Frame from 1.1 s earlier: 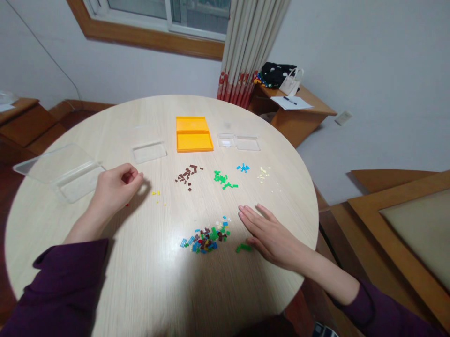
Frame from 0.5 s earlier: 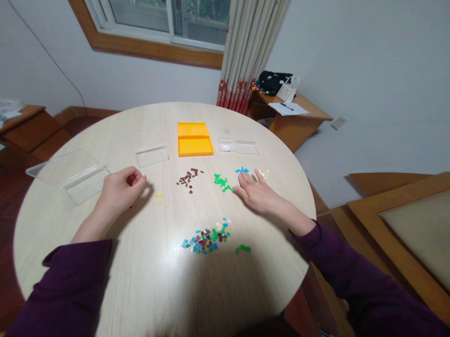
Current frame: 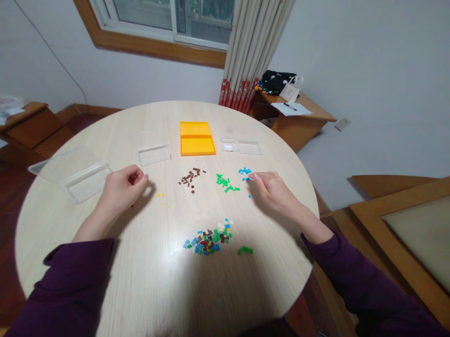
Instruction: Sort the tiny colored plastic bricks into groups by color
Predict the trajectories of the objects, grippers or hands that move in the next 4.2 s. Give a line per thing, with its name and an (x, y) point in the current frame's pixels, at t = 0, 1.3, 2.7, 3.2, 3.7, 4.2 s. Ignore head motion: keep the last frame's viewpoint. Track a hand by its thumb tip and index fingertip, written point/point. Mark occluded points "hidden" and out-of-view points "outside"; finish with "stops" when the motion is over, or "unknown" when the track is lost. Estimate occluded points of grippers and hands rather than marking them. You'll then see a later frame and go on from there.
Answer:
right hand: (253, 175)/(246, 185) (242, 232)/(229, 221) (276, 211)/(275, 201) (271, 205)/(271, 194) (276, 199)/(276, 188) (285, 197)/(282, 189)

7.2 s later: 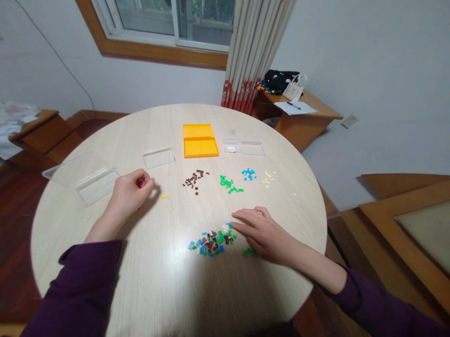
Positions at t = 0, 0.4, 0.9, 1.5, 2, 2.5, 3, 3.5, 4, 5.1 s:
small bunch of green bricks: (249, 252) (249, 252) (249, 252) (249, 252) (249, 252) (249, 252) (249, 252) (249, 252) (249, 252) (233, 191)
tiny blue brick: (229, 224) (229, 224) (229, 224) (238, 217) (249, 183) (250, 176) hidden hidden hidden hidden
small blue brick: hidden hidden (238, 229) (240, 215) (252, 178) hidden hidden hidden hidden hidden
right hand: (249, 231)/(231, 226) (245, 228)/(228, 224) (254, 234)/(236, 230) (252, 227)/(235, 221) (260, 198)/(247, 190) (256, 177)/(246, 177) (252, 191)/(242, 193) (248, 191)/(240, 197) (260, 215)/(244, 215) (250, 201)/(233, 192)

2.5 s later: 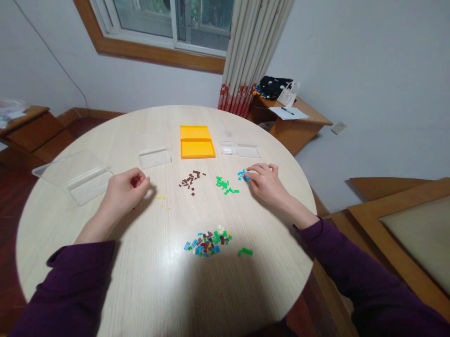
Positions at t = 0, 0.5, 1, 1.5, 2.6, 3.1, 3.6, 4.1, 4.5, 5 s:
small bunch of green bricks: (245, 251) (245, 251) (245, 251) (245, 251) (229, 192) (227, 192) (227, 192) hidden hidden hidden
tiny white brick: (220, 227) (220, 227) (220, 227) (220, 227) (220, 227) (219, 228) (236, 209) (281, 199) stops
right hand: (251, 178)/(241, 179) (247, 192)/(237, 194) (244, 192)/(236, 197) (255, 215)/(239, 215) (245, 202)/(228, 193) (238, 233)/(219, 229) (250, 215)/(233, 211) (289, 202)/(280, 201) (288, 199)/(281, 199) (234, 230)/(222, 232)

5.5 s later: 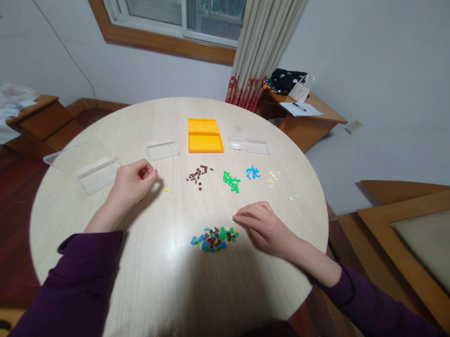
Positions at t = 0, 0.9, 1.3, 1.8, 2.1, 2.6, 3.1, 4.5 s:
right hand: (248, 222)/(232, 219) (251, 230)/(227, 219) (264, 214)/(245, 203) (282, 196)/(265, 182) (266, 197)/(258, 181) (275, 187)/(268, 178) (275, 187)/(267, 187) (277, 193)/(264, 191)

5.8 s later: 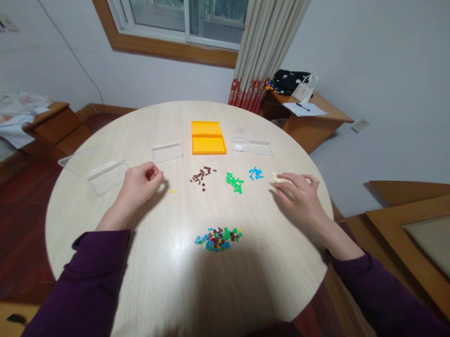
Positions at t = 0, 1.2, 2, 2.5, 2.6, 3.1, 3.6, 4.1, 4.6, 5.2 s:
tiny yellow brick: (240, 231) (240, 231) (243, 224) (246, 204) (233, 196) (173, 187) (176, 192) stops
small green brick: hidden hidden hidden hidden hidden hidden hidden (225, 212) (236, 195) (236, 195)
right hand: (278, 189)/(271, 190) (253, 194)/(241, 194) (255, 229)/(243, 229) (257, 219)/(245, 218) (243, 214)/(233, 215) (185, 200)/(177, 200) (238, 220)/(222, 223) (239, 210)/(224, 211) (248, 214)/(236, 216) (245, 229)/(231, 230)

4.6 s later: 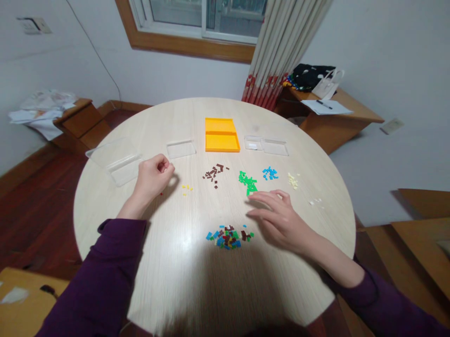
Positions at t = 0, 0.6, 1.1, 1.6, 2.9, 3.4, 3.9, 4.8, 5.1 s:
tiny blue brick: (245, 227) (244, 225) (269, 179) (267, 179) hidden hidden hidden hidden hidden
small brown brick: hidden hidden hidden hidden (231, 225) (231, 226) (231, 211) (222, 194) hidden
small brown brick: hidden hidden hidden hidden hidden hidden (233, 226) (230, 224) (218, 189)
right hand: (262, 214)/(248, 215) (258, 229)/(243, 229) (279, 187)/(266, 186) (284, 191)/(268, 187) (273, 192)/(256, 190) (249, 226)/(233, 226) (253, 221)/(232, 216) (246, 223)/(231, 223) (235, 201)/(220, 191)

